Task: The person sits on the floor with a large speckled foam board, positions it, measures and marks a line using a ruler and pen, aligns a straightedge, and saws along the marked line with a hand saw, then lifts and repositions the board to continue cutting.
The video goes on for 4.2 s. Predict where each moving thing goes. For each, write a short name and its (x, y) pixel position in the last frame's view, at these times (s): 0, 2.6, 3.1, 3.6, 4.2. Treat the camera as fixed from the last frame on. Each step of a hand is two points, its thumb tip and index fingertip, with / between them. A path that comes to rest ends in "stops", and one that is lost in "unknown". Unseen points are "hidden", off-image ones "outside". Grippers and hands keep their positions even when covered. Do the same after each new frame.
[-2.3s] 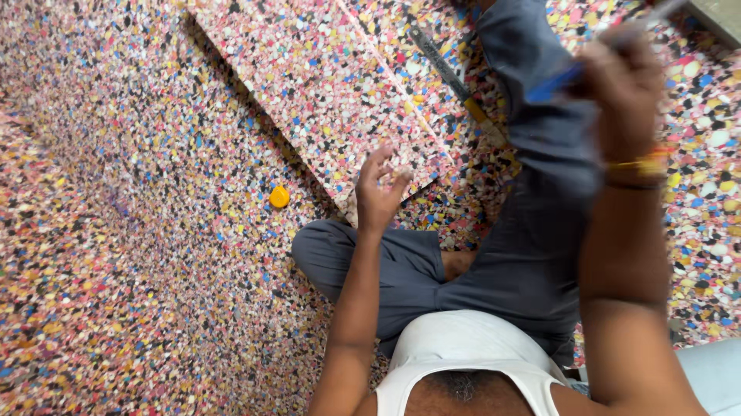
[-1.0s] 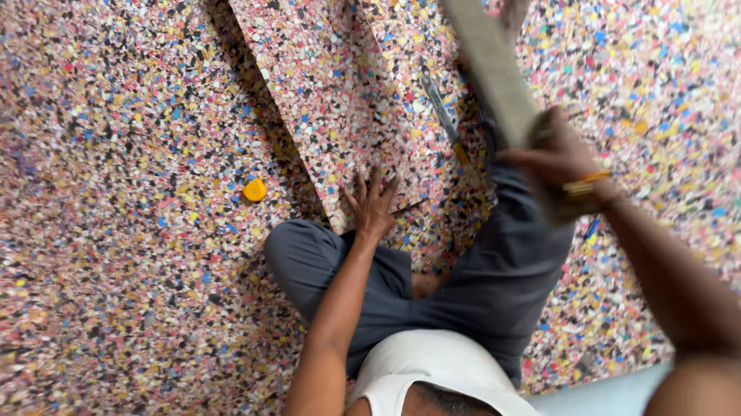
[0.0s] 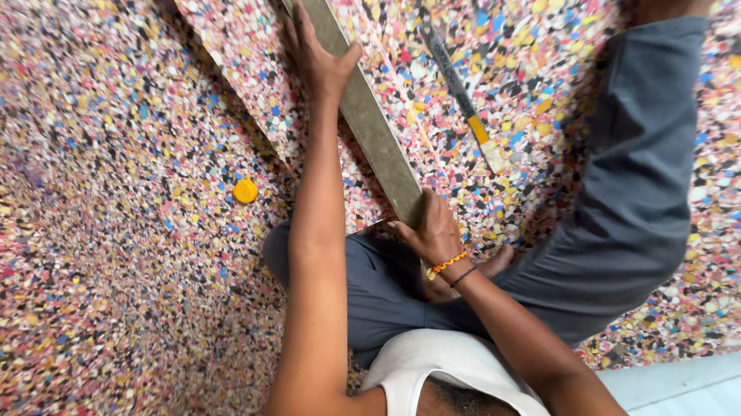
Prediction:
long grey metal straightedge: (357, 106) (378, 142) (379, 140) (376, 127) (373, 117)
right hand: (397, 224)/(428, 188) (415, 247)/(442, 205) (414, 244)/(442, 202) stops

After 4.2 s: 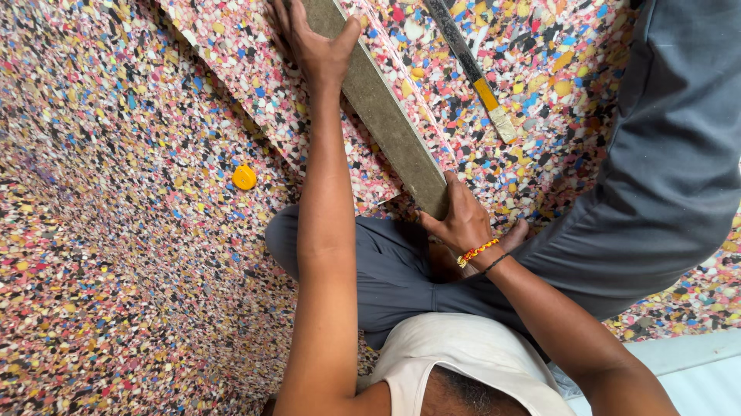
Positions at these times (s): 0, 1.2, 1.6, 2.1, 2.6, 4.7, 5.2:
long grey metal straightedge: (365, 88) (374, 98) (377, 94) (376, 89) (378, 92) (337, 36) (328, 29)
hand saw blade with yellow taped handle: (463, 58) (463, 58) (446, 45) (446, 53) (449, 55) hidden hidden
left hand: (361, 7)/outside (358, 76)/outside (363, 76)/outside (363, 67)/outside (362, 67)/outside (363, 92)/(309, 2) (362, 97)/(309, 5)
right hand: (423, 215)/(449, 172) (463, 40)/(482, 34) (494, 115)/(517, 106) (488, 120)/(510, 105) (493, 121)/(509, 105) unknown

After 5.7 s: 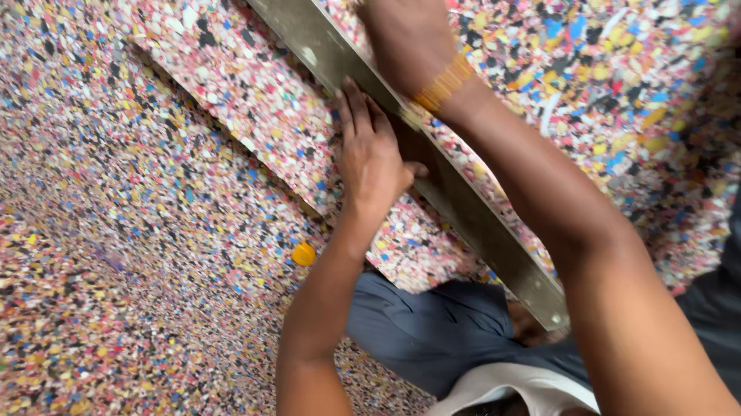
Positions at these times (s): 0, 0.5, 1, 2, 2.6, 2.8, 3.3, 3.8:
long grey metal straightedge: (399, 133) (399, 127) (398, 130) (400, 134) (398, 129) (412, 153) (430, 177) (431, 179)
hand saw blade with yellow taped handle: hidden (519, 149) (498, 151) (499, 151) (497, 152) (503, 153) (533, 176) (540, 179)
left hand: (425, 171)/(366, 94) (413, 146)/(344, 71) (424, 105)/(334, 71) (426, 103)/(334, 69) (427, 102)/(333, 69) (420, 108)/(337, 78) (413, 105)/(332, 85) (409, 107)/(331, 88)
right hand: (393, 40)/(394, 19) (511, 250)/(524, 235) (502, 249)/(513, 235) (501, 248)/(514, 234) (500, 249)/(512, 234) (504, 250)/(517, 235) (519, 251)/(535, 232) (524, 249)/(535, 228)

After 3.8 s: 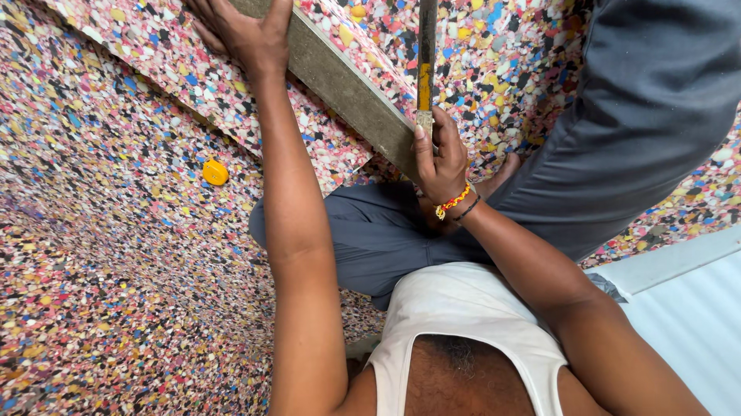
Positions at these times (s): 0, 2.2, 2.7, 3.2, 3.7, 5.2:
long grey metal straightedge: (318, 64) outside outside (306, 52) (304, 53) hidden
hand saw blade with yellow taped handle: (426, 49) hidden hidden hidden outside (409, 119)
left hand: outside (311, 55)/outside (301, 38)/outside (304, 45)/outside (299, 40)/outside unknown

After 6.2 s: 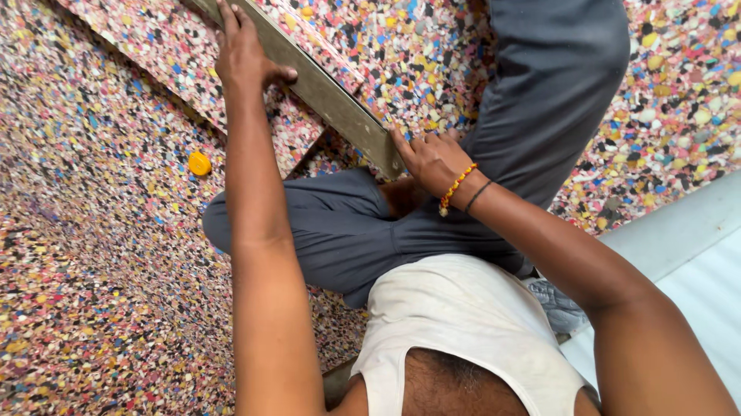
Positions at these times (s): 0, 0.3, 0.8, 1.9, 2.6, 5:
long grey metal straightedge: (296, 69) (302, 74) (303, 81) (307, 86) (313, 92) (231, 4)
hand saw blade with yellow taped handle: (347, 95) (334, 82) (332, 83) (340, 93) (356, 107) hidden
left hand: (301, 72)/outside (297, 71)/outside (295, 78)/(256, 22) (294, 76)/(258, 39) (294, 72)/(258, 47) (322, 92)/(258, 30)
right hand: (413, 158)/(394, 125) (392, 144)/(375, 110) (384, 136)/(361, 111) (394, 152)/(366, 117) (412, 167)/(388, 139) unknown

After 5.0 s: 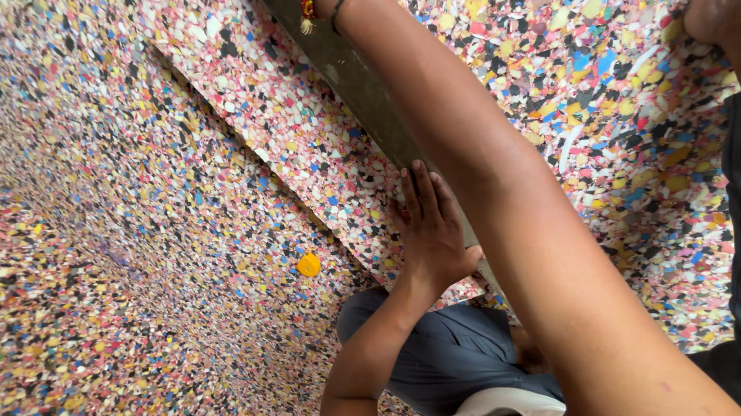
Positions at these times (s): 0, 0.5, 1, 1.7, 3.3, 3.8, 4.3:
long grey metal straightedge: (399, 133) (393, 131) (384, 131) (456, 211) hidden (464, 216) (453, 184)
hand saw blade with yellow taped handle: hidden hidden hidden (386, 88) (544, 285) (616, 309) (626, 158)
left hand: (483, 244)/(431, 173) (477, 243)/(423, 167) (468, 235)/(418, 158) (465, 228)/(422, 150) unknown

